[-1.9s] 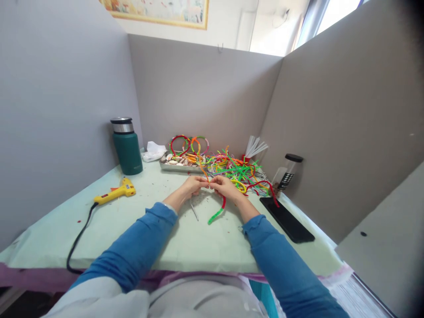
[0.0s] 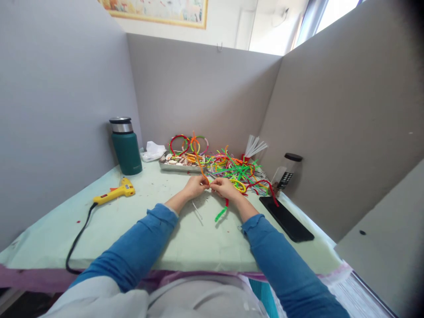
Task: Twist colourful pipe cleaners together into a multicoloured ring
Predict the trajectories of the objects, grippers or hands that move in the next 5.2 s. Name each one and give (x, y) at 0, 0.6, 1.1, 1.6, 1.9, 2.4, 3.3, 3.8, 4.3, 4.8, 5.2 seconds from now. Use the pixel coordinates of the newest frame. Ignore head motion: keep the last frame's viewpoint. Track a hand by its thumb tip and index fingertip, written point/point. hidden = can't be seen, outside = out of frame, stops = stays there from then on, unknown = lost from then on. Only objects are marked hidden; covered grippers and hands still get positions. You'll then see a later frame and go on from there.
orange pipe cleaner: (201, 168) (200, 166) (197, 168) (191, 181) (185, 210) (185, 210) (190, 204) (203, 176) (193, 174) (186, 175) (185, 176)
left hand: (209, 186)/(209, 186) (209, 186)/(209, 187) (209, 181)/(208, 186) (212, 183)/(206, 187) (212, 185)/(207, 188) (211, 186)/(208, 188) (209, 185)/(211, 181) (203, 178)/(204, 178) (211, 182)/(209, 186) (212, 184)/(207, 186) (212, 186)/(209, 185)

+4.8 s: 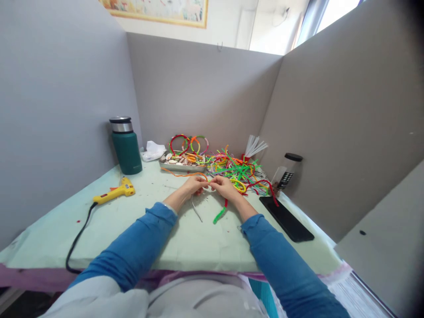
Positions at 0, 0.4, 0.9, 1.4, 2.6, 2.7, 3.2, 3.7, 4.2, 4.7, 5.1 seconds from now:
orange pipe cleaner: (186, 175) (185, 176) (186, 178) (185, 176) (186, 201) (186, 201) (186, 206) (189, 203) (197, 197) (190, 176) (189, 179)

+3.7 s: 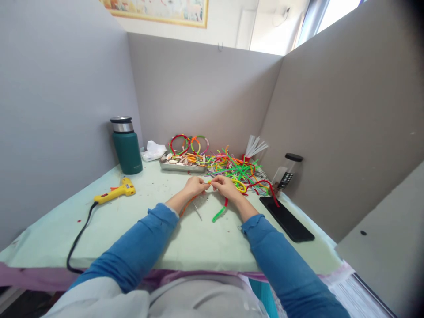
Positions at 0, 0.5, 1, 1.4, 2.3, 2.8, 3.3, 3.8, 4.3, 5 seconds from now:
orange pipe cleaner: (189, 203) (197, 197) (191, 176) (189, 179) (189, 175) stops
left hand: (210, 186)/(207, 190) (211, 185)/(210, 180) (211, 182)/(210, 183) (210, 183)/(208, 185) (210, 182)/(209, 185) (210, 184)/(207, 184) (209, 185)/(208, 186) (208, 186)/(208, 186) (208, 181)/(206, 182) (208, 184)/(208, 185)

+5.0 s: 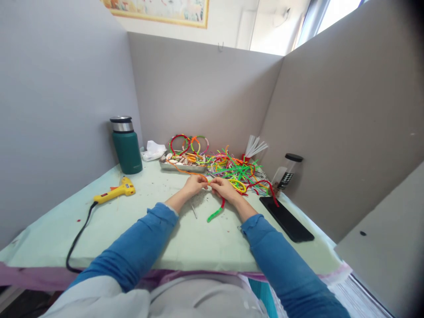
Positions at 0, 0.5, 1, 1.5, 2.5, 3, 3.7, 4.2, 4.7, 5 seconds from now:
orange pipe cleaner: (187, 172) (190, 172) (191, 174) (189, 173) (193, 174) (192, 173) (190, 178) (193, 175) (190, 201) (185, 208)

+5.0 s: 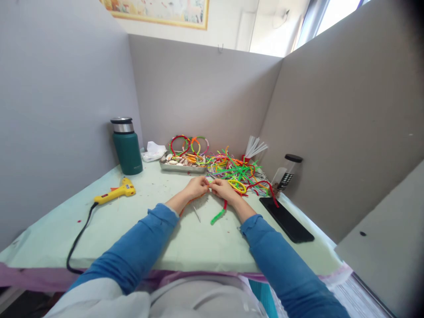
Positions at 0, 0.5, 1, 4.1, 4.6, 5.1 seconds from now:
orange pipe cleaner: (185, 208) (192, 202) (188, 174) (178, 183) (179, 182) (187, 178)

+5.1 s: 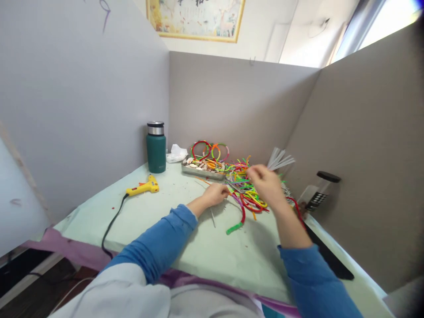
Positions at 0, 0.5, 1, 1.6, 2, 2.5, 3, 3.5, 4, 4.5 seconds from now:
orange pipe cleaner: (209, 184) (215, 181) (216, 180) (213, 180) (217, 178) (217, 180) (209, 182) (208, 182) (211, 188) (210, 184)
right hand: (247, 175)/(244, 176) (232, 193)/(231, 200) stops

